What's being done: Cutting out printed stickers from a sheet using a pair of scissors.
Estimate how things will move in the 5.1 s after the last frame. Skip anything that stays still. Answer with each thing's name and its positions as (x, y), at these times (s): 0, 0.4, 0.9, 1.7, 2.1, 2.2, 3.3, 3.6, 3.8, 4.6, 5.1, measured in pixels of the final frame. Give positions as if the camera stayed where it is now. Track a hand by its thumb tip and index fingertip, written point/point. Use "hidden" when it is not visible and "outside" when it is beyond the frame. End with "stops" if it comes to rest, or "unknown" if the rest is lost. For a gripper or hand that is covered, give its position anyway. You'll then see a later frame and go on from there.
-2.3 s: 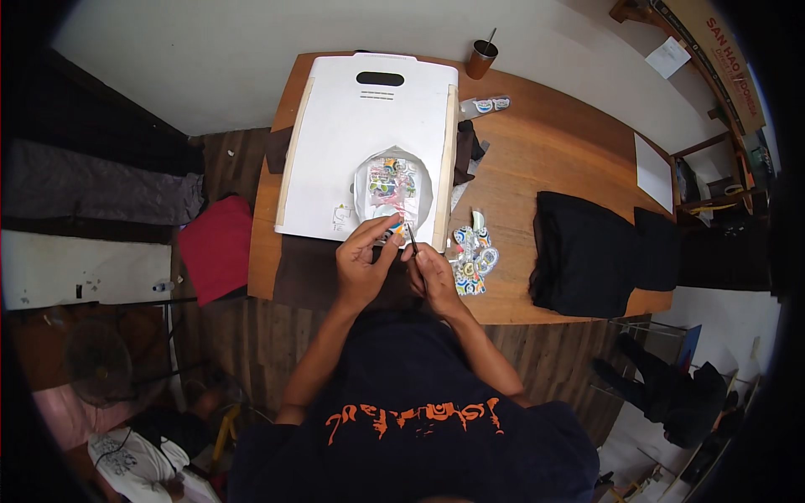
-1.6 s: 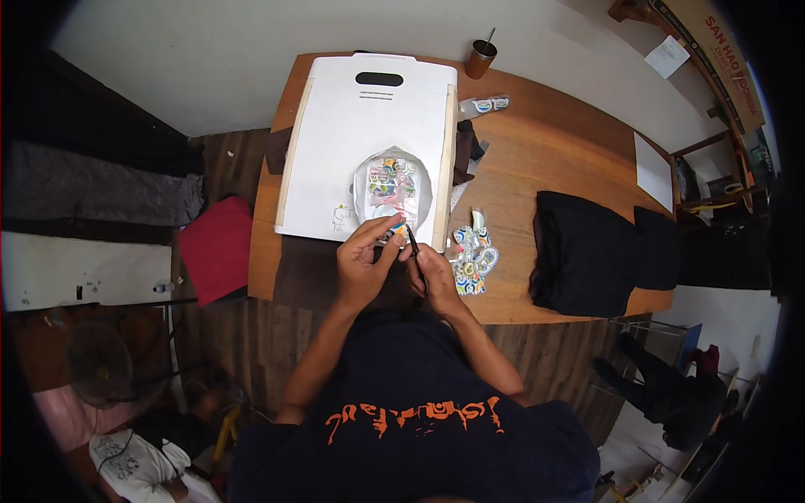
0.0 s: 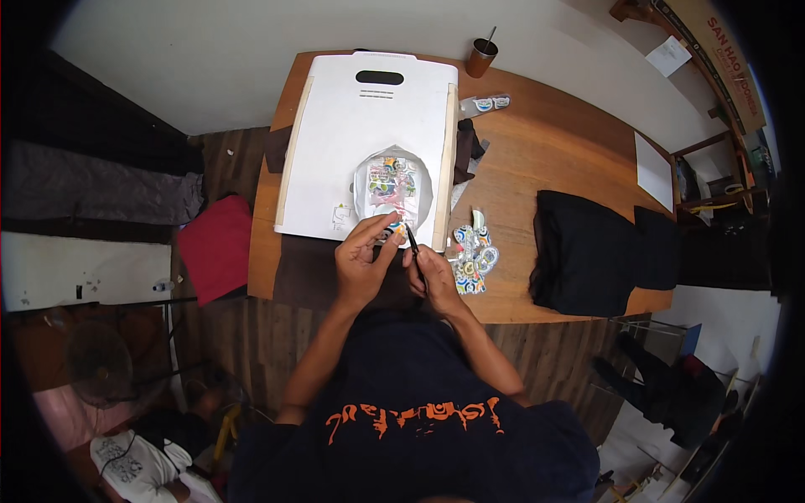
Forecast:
small black scissors: (414, 249) (415, 249) (415, 249) (414, 246) (416, 245) (417, 245) (455, 216) (463, 223) (461, 226) (445, 224) (417, 242)
colorful printed sticker: (395, 233) (395, 233) (396, 232) (397, 231) (398, 231) (398, 231) (426, 214) (434, 222) (432, 224) (410, 228) (401, 226)
left hand: (390, 235)/(390, 210) (391, 233)/(388, 209) (391, 233)/(390, 208) (392, 234)/(391, 210) (391, 233)/(390, 209) (391, 233)/(390, 209) (387, 215)/(383, 195) (387, 205)/(380, 184) (386, 202)/(381, 185) (398, 226)/(400, 211) (392, 226)/(393, 206)
right hand: (417, 250)/(400, 263) (418, 249)/(401, 261) (419, 248)/(401, 262) (416, 248)/(399, 261) (419, 247)/(401, 259) (419, 246)/(401, 258) (428, 210)/(427, 215) (436, 220)/(435, 224) (435, 221)/(434, 225) (418, 221)/(415, 221) (420, 243)/(400, 250)

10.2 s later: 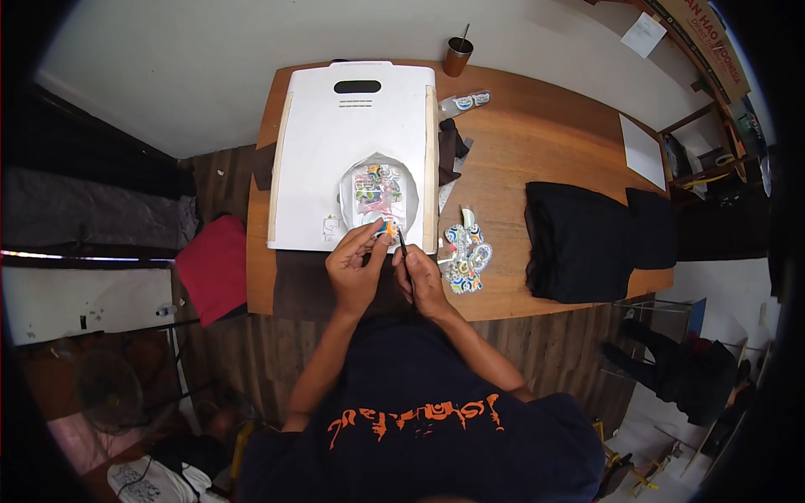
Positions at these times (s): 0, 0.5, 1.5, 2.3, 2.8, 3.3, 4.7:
small black scissors: (404, 250) (405, 251) hidden (404, 248) (403, 248) hidden (471, 244)
colorful printed sticker: (386, 230) (387, 231) (388, 229) (386, 228) (387, 229) (389, 230) (451, 235)
left hand: (380, 236)/(375, 215) (382, 238)/(375, 217) (380, 235)/(374, 213) (377, 234)/(372, 212) (378, 236)/(373, 213) (380, 236)/(375, 214) (391, 285)/(394, 271)

